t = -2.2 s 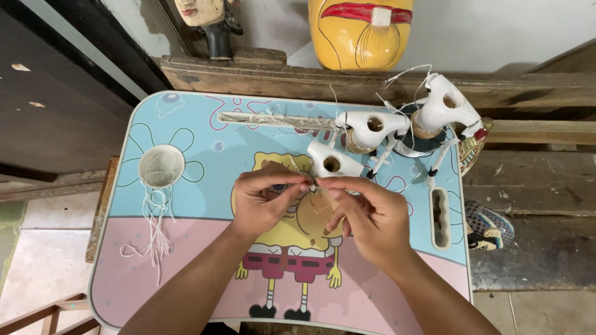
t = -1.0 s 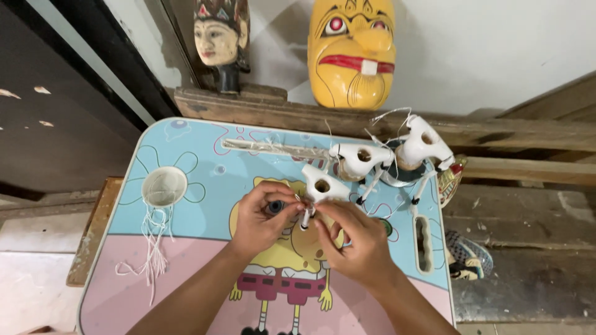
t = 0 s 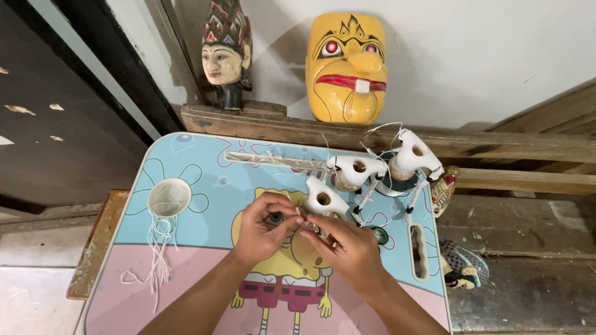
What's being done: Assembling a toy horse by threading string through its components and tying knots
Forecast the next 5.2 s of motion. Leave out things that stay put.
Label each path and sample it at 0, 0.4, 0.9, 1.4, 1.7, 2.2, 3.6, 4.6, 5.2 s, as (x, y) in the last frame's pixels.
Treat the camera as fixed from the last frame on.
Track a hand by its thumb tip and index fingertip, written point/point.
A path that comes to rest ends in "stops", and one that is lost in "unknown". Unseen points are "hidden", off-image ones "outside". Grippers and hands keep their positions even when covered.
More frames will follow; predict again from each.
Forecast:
short white string: (298, 210) (298, 209) (304, 218) (297, 208) (298, 212) (295, 203) (303, 222) (312, 238) (314, 236)
left hand: (302, 220)/(291, 207) (301, 216)/(290, 206) (298, 213)/(287, 199) (306, 219)/(308, 215) (307, 223)/(303, 223) (316, 236)/(311, 234) (302, 224)/(301, 227) (305, 221)/(304, 220) (309, 225)/(308, 220)
right hand: (304, 235)/(311, 219) (307, 229)/(313, 219) (311, 227)/(314, 224) (309, 231)/(314, 221) (309, 233)/(314, 225) (311, 236)/(310, 229) (308, 235)/(306, 229) (313, 228)/(313, 220) (314, 228)/(316, 222)

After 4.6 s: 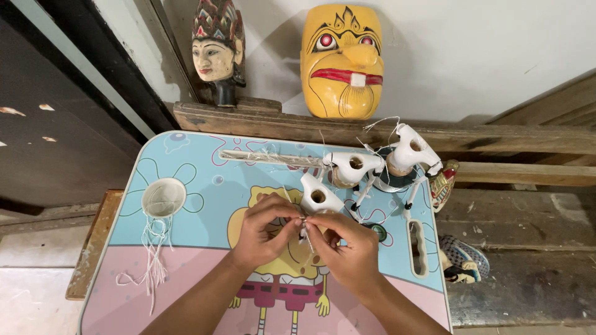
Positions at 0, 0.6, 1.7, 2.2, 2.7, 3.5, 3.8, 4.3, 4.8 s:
short white string: (308, 236) (309, 235) (298, 239) (300, 245) (302, 246) (308, 224) (305, 224) (310, 223) (297, 251)
left hand: (301, 219)/(300, 219) (304, 223)/(303, 219) (305, 222)/(303, 222) (302, 220)/(300, 220) (303, 219)/(302, 220) (311, 229)/(308, 217) (308, 225)/(305, 224) stops
right hand: (308, 227)/(308, 219) (309, 226)/(312, 220) (312, 227)/(310, 226) (310, 227)/(306, 225) (311, 226)/(310, 218) (315, 226)/(313, 217) (311, 227)/(309, 220) (319, 228)/(315, 222) (305, 244)/(312, 248)

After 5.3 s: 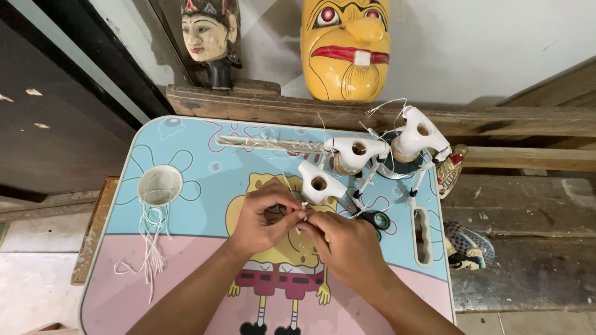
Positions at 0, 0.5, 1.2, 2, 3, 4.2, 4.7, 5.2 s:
white jointed toy limb with black band: (302, 221) (302, 222) (300, 219) (297, 215) (286, 217) (287, 217) (287, 212) (299, 216)
short white string: (304, 206) (291, 216) (290, 220) (305, 213) (294, 207) (302, 215) (312, 193) (316, 199)
white wooden toy torso with hole: (320, 183) (320, 183) (320, 183) (320, 183) (320, 186) (325, 175) (332, 177) (332, 177)
left hand: (307, 211)/(300, 211) (309, 219)/(309, 212) (311, 222)/(306, 216) (300, 211)/(301, 212) (295, 213)/(297, 214) (297, 213)/(296, 215) (293, 202)/(293, 202) (302, 207)/(301, 203)
right hand: (303, 227)/(306, 219) (306, 224)/(310, 220) (306, 225)/(315, 224) (315, 217)/(318, 211) (297, 219)/(299, 204) (312, 214)/(307, 209) (338, 191)/(343, 182) (306, 210)/(305, 201)

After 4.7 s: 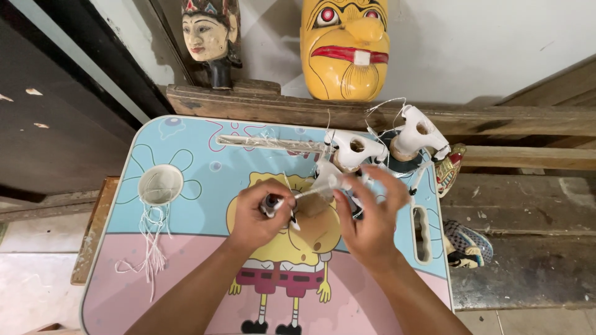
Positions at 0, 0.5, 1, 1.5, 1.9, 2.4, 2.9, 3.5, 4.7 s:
white jointed toy limb with black band: (287, 210) (299, 214) (300, 214) (302, 212) (293, 212) (297, 215) hidden hidden (296, 211)
short white string: (312, 192) (315, 197) (319, 198) (309, 192) (302, 188) (315, 193) (323, 200) (323, 206) (299, 212)
left hand: (292, 201)/(293, 200) (302, 205)/(301, 201) (299, 205)/(300, 203) (297, 206)/(296, 208) (299, 209)/(296, 210) (302, 208)/(304, 202) (309, 216)/(313, 210) (312, 223)/(313, 219) (298, 202)/(294, 197)
right hand: (338, 189)/(343, 181) (306, 209)/(305, 199) (306, 207)/(306, 206) (306, 208)/(310, 208) (306, 210)/(308, 213) (315, 205)/(312, 201) (317, 207)/(313, 203) (312, 210)/(311, 207) (311, 209)/(303, 196)

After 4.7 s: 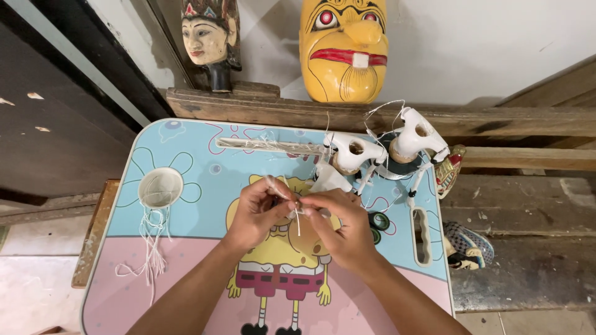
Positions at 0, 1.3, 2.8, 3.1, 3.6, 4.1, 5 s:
white jointed toy limb with black band: (294, 213) (298, 212) (304, 214) (306, 214) stops
short white string: (297, 214) (284, 205) (285, 209) (286, 210) (289, 208) (290, 206) (295, 203)
right hand: (309, 211)/(301, 198) (311, 207)/(310, 192) (314, 209)/(311, 192) (313, 208)/(311, 189) (320, 206)/(317, 187) (315, 206)/(315, 189) (320, 204)/(312, 190)

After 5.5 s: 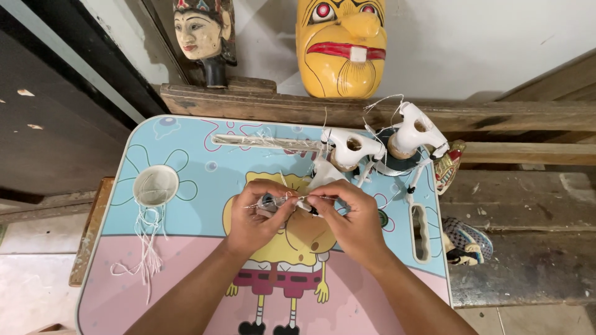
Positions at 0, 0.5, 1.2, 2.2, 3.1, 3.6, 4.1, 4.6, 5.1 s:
white jointed toy limb with black band: (305, 206) (307, 202) (312, 193) (304, 200) (301, 206) (296, 197) (311, 188) (311, 196) (313, 194)
short white string: (296, 197) (296, 194) (301, 187) (291, 190) (298, 192) (304, 200) (279, 229) (280, 237) (287, 230)
left hand: (297, 198)/(284, 194) (288, 192)/(274, 191) (288, 188)/(294, 181) (271, 183)/(278, 195) (276, 186)/(279, 195) (295, 197)/(283, 197) (304, 214)/(288, 209) (303, 214)/(290, 208) (305, 212)/(290, 205)
right hand: (311, 198)/(310, 194) (317, 197)/(317, 193) (326, 188)/(324, 183) (319, 191)/(319, 192) (325, 194)/(320, 192) (318, 201)/(316, 198) (320, 196)/(320, 175) (323, 192)/(323, 178) (330, 186)/(326, 170)

